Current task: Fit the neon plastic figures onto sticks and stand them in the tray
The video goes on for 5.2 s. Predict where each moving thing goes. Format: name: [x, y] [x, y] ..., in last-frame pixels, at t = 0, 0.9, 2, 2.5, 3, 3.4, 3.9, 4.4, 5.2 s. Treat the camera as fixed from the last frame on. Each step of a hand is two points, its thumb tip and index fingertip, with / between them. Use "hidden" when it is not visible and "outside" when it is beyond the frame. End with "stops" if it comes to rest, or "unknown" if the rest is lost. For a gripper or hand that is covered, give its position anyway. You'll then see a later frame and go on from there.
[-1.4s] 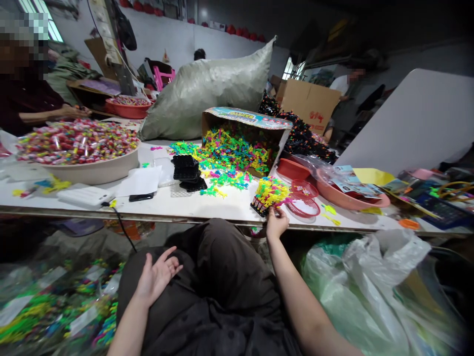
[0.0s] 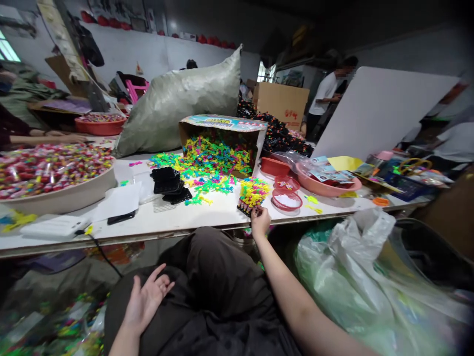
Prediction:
yellow plastic figure: hidden hidden [207, 200] [207, 199] [209, 203] [193, 222] [206, 246] [212, 259] [209, 261]
red and white stick with yellow stem: hidden hidden hidden hidden [106, 179] [200, 233] [222, 252] [231, 244] [231, 246]
right hand: [254, 208]/[257, 208] [255, 209]/[257, 210] [206, 213]/[206, 201] [206, 212]/[206, 206] [211, 209]/[212, 210] [206, 241]/[205, 241] [220, 257]/[221, 250] [229, 248]/[229, 242] [230, 248]/[231, 244]

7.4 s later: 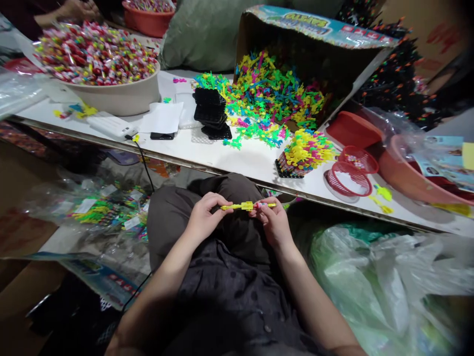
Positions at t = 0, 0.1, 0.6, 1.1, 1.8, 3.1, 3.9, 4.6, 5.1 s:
yellow plastic figure: [239, 207] [239, 207] [239, 206] [238, 206] [228, 213] [326, 171] [320, 174] hidden hidden
red and white stick with yellow stem: [264, 206] [264, 206] [263, 206] [262, 207] [257, 213] [305, 179] [302, 177] hidden hidden
left hand: [233, 209]/[230, 209] [233, 209]/[230, 211] [231, 208]/[231, 208] [226, 203]/[225, 208] [230, 215]/[226, 215] [140, 193]/[151, 186] stops
right hand: [261, 204]/[263, 204] [260, 205]/[263, 205] [261, 204]/[263, 204] [258, 207]/[261, 206] [253, 216]/[255, 212] [298, 180]/[300, 183] [301, 177]/[305, 177] [290, 176]/[292, 178] [290, 173]/[292, 175]

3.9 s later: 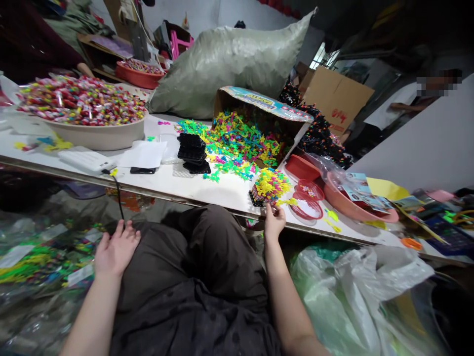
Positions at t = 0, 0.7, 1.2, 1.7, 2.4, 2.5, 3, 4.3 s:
black tray filled with neon toys: [268, 188] [268, 188] [268, 186] [267, 186] [270, 188] [273, 189] [278, 192] [277, 194]
right hand: [269, 205]/[272, 206] [261, 205]/[263, 206] [260, 203]/[263, 204] [258, 201]/[261, 203] [264, 204]/[267, 206] [266, 205]/[270, 207] [272, 209]/[275, 210] [274, 215]/[277, 212]

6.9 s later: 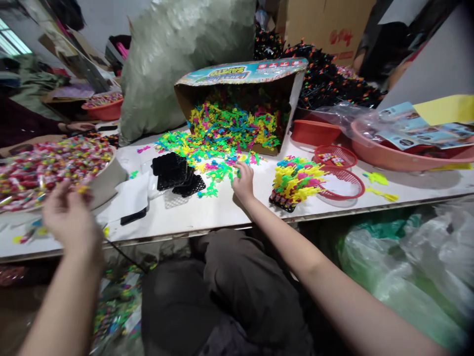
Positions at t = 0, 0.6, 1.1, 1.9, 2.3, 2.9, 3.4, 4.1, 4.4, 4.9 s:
red and white stick with yellow stem: hidden [182, 210] [165, 202] [161, 207] [161, 207] [161, 207] [161, 207] [161, 207] [161, 207] [169, 208]
empty black perforated tray: [167, 162] [167, 162] [167, 162] [162, 156] [160, 153] [165, 267] [173, 269] [192, 247] [253, 192] [249, 195]
right hand: [239, 180]/[233, 167] [233, 182]/[224, 177] [223, 190]/[213, 189] [222, 191]/[212, 193] [222, 192]/[211, 193] [177, 196]/[170, 167] [177, 179]/[167, 165] [222, 210]/[220, 197] unknown

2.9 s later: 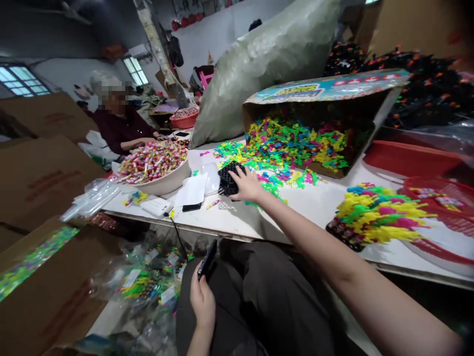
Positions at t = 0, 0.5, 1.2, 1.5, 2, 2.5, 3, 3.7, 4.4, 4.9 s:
red and white stick with yellow stem: [213, 205] [213, 205] [213, 205] [213, 205] [221, 208] [233, 212] [286, 236] [289, 263] [284, 277] [263, 296]
empty black perforated tray: [208, 259] [213, 264] [237, 250] [308, 213] [301, 216] stops
blue plastic figure: hidden hidden hidden hidden hidden [245, 207] [259, 206] [243, 259] [229, 284] [216, 305]
left hand: [203, 276]/[202, 263] [203, 281]/[203, 269] [225, 270]/[220, 254] [294, 223]/[293, 209] [222, 209]/[221, 201] [239, 214]/[241, 211] [261, 216]/[260, 209] [230, 259]/[239, 261] [237, 286]/[233, 280] [231, 304]/[219, 299]
right hand: [229, 198]/[229, 172] [232, 183]/[226, 169] [269, 223]/[268, 209] unknown

